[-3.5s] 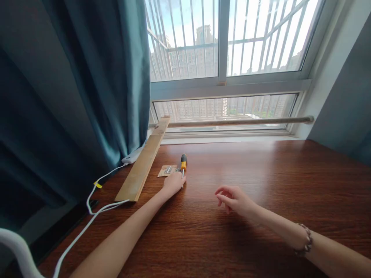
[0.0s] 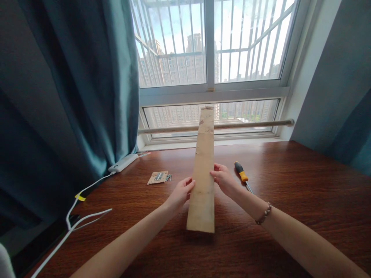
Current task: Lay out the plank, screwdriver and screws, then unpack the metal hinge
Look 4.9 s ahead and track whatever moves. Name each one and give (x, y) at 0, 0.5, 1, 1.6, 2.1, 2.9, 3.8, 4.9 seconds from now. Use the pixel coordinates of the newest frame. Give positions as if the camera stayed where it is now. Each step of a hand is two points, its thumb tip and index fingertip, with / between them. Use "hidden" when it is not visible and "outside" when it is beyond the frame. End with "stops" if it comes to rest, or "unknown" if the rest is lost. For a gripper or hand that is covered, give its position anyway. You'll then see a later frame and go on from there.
long wooden plank: (204, 162) (222, 165) (225, 166) stops
left hand: (198, 181)/(201, 179) (219, 182)/(221, 180) (224, 184)/(224, 183) (163, 182)/(160, 169) (160, 183)/(156, 170) (159, 181)/(154, 170) (160, 182)/(157, 171) (157, 182)/(154, 171)
right hand: (209, 175)/(205, 169) (228, 173)/(223, 170) (233, 174)/(227, 171) (234, 165)/(237, 158) (235, 164)/(238, 158) (229, 169)/(228, 160) (165, 177)/(168, 174) (166, 177)/(169, 174)

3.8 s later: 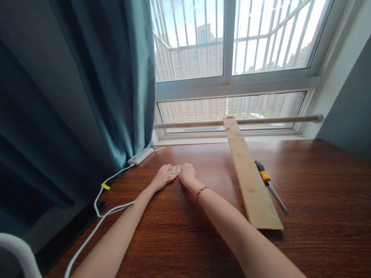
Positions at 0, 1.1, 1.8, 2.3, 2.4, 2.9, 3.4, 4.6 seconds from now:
black and orange screwdriver: (267, 179) (267, 179) (267, 179) (267, 179) (267, 179) (267, 179) (269, 177) (302, 178)
bunch of dark screws: hidden (185, 178) (228, 157) (282, 185) (282, 184) (282, 180) hidden (286, 181)
right hand: (181, 171)/(184, 169) (182, 171)/(185, 168) (226, 157)/(231, 160) (282, 181)/(285, 185) (282, 181)/(284, 185) (281, 180)/(289, 182) (271, 172)/(277, 176) (297, 177)/(302, 180)

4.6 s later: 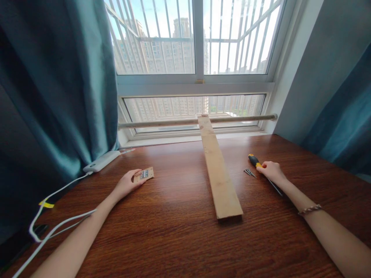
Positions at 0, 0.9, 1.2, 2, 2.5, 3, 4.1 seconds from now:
small brown cardboard packet: (144, 175) (145, 175) (146, 175) (145, 175) (168, 179) (178, 165) (191, 152)
small metal hinge: (145, 174) (145, 174) (146, 174) (146, 174) (167, 178) (180, 163) (194, 150)
left hand: (145, 180)/(142, 170) (146, 180)/(143, 170) (146, 180)/(142, 168) (146, 180)/(139, 167) (168, 186)/(164, 169) (181, 175)/(176, 154) (192, 149)/(194, 148)
right hand: (258, 168)/(262, 170) (255, 168)/(262, 171) (255, 168)/(263, 171) (255, 167)/(263, 171) (217, 176)/(219, 183) (182, 166)/(182, 164) (207, 144)/(210, 148)

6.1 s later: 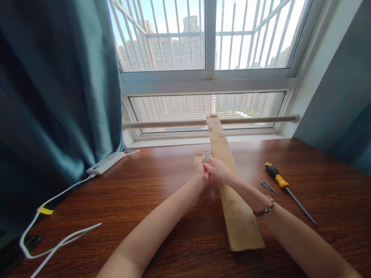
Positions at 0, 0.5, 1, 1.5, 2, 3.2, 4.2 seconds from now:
small brown cardboard packet: (201, 158) (200, 156) (201, 154) (201, 151) stops
small metal hinge: (208, 157) (206, 156) (210, 153) (202, 155) (205, 155) (216, 146) (214, 151)
right hand: (206, 165)/(206, 168) (204, 159)/(206, 164) (210, 159)/(211, 164) (208, 158)/(205, 159) (208, 157)/(211, 161) (215, 154)/(214, 146) (215, 152)/(213, 148)

